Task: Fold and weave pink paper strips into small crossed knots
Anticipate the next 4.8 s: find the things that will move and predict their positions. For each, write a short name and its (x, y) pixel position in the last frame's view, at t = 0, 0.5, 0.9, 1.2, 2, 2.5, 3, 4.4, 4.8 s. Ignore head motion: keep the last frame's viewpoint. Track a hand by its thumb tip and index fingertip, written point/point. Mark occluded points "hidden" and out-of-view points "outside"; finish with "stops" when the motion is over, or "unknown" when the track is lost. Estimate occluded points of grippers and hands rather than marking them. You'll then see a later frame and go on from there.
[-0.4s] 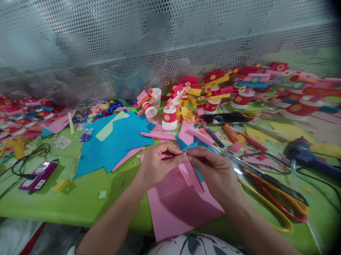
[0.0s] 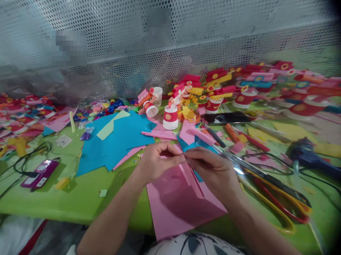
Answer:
folded pink paper strips: (189, 163) (184, 161) (183, 160) (183, 159) (183, 159) (184, 159) (182, 155) (186, 150) (185, 150)
left hand: (188, 158)/(181, 157) (185, 155)/(179, 156) (186, 158)/(181, 154) (184, 158)/(181, 158) (184, 156)/(179, 158) (185, 156)/(184, 155) (180, 149)/(179, 153) (190, 149)/(189, 146) (187, 148)/(187, 145)
right hand: (186, 159)/(184, 158) (182, 160)/(180, 156) (183, 157)/(182, 154) (183, 156)/(183, 152) (182, 156)/(182, 153) (184, 156)/(184, 153) (186, 152)/(183, 147) (192, 151)/(194, 146) (193, 150)/(191, 146)

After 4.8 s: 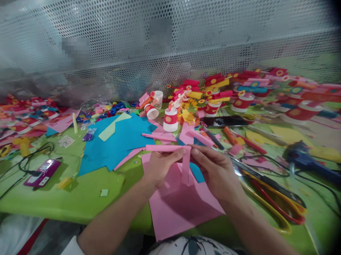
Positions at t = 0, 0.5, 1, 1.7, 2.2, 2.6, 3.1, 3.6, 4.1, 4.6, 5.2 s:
folded pink paper strips: (184, 150) (185, 150) (182, 149) (187, 157) (190, 155) (190, 154) (188, 153) (191, 152) stops
left hand: (186, 149)/(186, 146) (188, 150)/(187, 147) (186, 152)/(188, 151) (185, 150)/(185, 151) (186, 147)/(187, 152) (182, 148)/(185, 153) (179, 147)/(181, 152) (184, 152)/(186, 155) (185, 151)/(186, 156) (185, 153)/(187, 158) (192, 157)/(187, 162)
right hand: (192, 151)/(190, 147) (190, 153)/(189, 148) (188, 152)/(188, 148) (190, 153)/(189, 150) (191, 155)/(193, 149) (187, 156)/(189, 150) (181, 158)/(182, 148) (188, 152)/(188, 148) (188, 154)/(189, 151) (189, 154)/(190, 152) (190, 152)/(190, 152)

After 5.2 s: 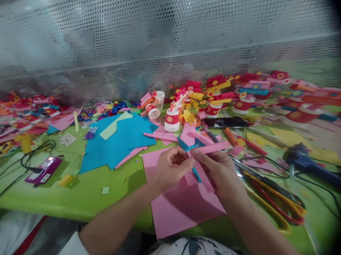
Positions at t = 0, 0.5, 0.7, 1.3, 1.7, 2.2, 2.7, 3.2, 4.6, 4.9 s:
folded pink paper strips: (194, 153) (191, 152) (191, 153) (191, 149) (186, 150) (188, 149) (192, 151) (190, 150) (185, 149) (183, 152)
left hand: (194, 156)/(188, 162) (190, 158)/(185, 158) (189, 154)/(184, 153) (189, 153)/(186, 151) (188, 154)/(184, 153) (186, 147)/(181, 147) (192, 153)/(189, 152) (188, 150)/(184, 152) (184, 145)/(182, 150) (184, 145)/(182, 149)
right hand: (192, 151)/(192, 152) (190, 154)/(189, 153) (186, 155)/(185, 154) (190, 153)/(190, 158) (187, 156)/(186, 157) (187, 157)/(188, 147) (191, 153)/(190, 152) (191, 151)/(190, 153) (186, 154)/(186, 152) (189, 154)/(184, 149)

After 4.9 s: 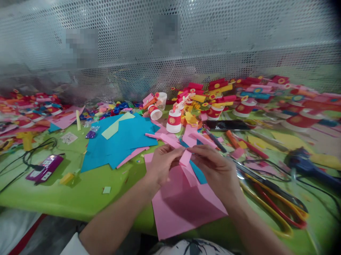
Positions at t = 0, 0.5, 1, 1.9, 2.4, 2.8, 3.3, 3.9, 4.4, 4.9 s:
left hand: (187, 146)/(185, 150) (191, 149)/(186, 150) (191, 150)/(191, 148) (193, 153)/(192, 155) (196, 155)/(194, 154) (194, 154)/(192, 153) (190, 150)/(186, 153) (189, 149)/(186, 153) (189, 150)/(188, 152) (190, 151)/(191, 156)
right hand: (192, 156)/(188, 150) (193, 156)/(187, 150) (194, 152)/(190, 149) (193, 154)/(192, 151) (196, 151)/(195, 149) (194, 153)/(194, 152) (198, 149)/(194, 151) (191, 152)/(190, 149) (191, 153)/(192, 150) (194, 152)/(193, 151)

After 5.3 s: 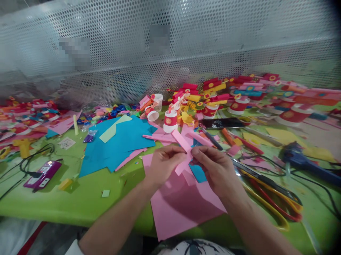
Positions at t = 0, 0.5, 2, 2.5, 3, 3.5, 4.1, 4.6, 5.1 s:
folded pink paper strips: (188, 152) (188, 159) (184, 160) (187, 155) (186, 156) (188, 156) (185, 157) (188, 156) (189, 157)
left hand: (187, 152)/(187, 153) (188, 152)/(184, 154) (185, 155)/(183, 156) (190, 157)/(187, 152) (187, 153)/(185, 157) (191, 155)/(186, 157) (188, 153)/(183, 159) (190, 156)/(185, 161) (195, 159)/(191, 157)
right hand: (192, 151)/(192, 152) (190, 152)/(188, 155) (184, 160)/(183, 157) (189, 154)/(187, 155) (187, 153)/(185, 153) (189, 152)/(187, 155) (185, 155)/(183, 151) (189, 154)/(187, 154) (192, 152)/(190, 156)

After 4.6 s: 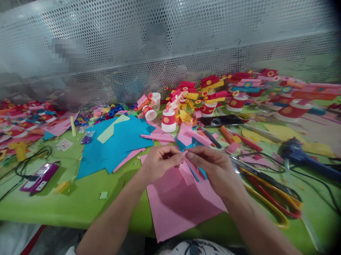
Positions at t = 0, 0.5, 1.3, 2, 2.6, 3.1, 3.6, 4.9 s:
folded pink paper strips: (186, 156) (188, 156) (182, 165) (178, 147) (182, 147) (183, 153) (184, 151) (184, 148)
left hand: (187, 156)/(183, 161) (193, 158)/(190, 157) (187, 163)/(183, 150) (176, 147)/(174, 142) (182, 149)/(177, 146) (184, 147)/(179, 155) (184, 146)/(180, 152) (184, 148)/(188, 150)
right hand: (187, 153)/(185, 153) (190, 151)/(188, 155) (185, 157)/(184, 162) (179, 159)/(179, 155) (183, 153)/(183, 150) (184, 153)/(187, 159) (186, 151)/(188, 155) (187, 151)/(188, 149)

